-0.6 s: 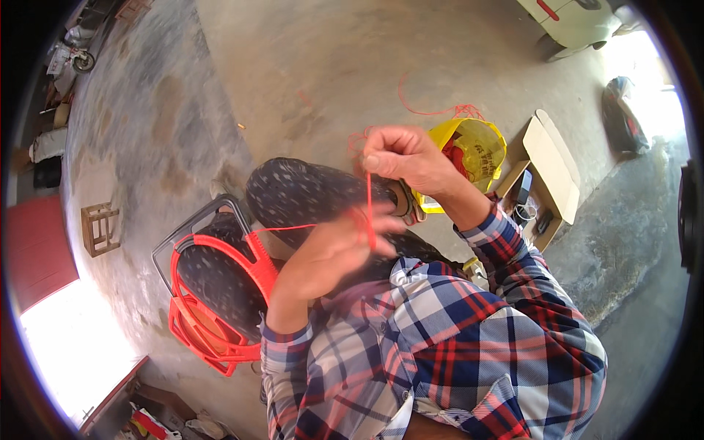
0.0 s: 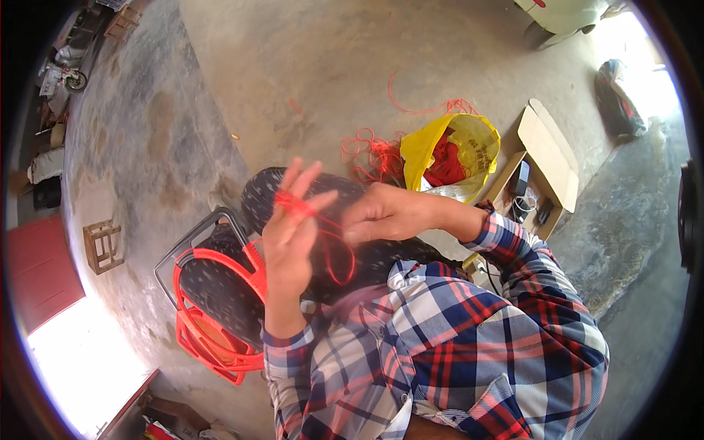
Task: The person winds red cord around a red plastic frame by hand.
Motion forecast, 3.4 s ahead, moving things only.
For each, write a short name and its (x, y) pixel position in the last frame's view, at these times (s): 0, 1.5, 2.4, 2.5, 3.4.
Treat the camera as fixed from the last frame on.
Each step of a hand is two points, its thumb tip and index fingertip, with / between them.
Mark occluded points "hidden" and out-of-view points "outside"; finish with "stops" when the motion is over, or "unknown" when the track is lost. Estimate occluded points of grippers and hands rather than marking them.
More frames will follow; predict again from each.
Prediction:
red cord: (299, 207) (308, 230) (328, 217) (340, 219) (338, 202)
left hand: (311, 229)/(339, 205) (305, 264)/(350, 242) (333, 245)/(352, 237) (341, 246)/(359, 236) (349, 221)/(358, 203)
right hand: (349, 233)/(358, 234) (353, 204)/(361, 211) (375, 172)/(380, 183) (380, 163)/(383, 177) (367, 207)/(378, 210)

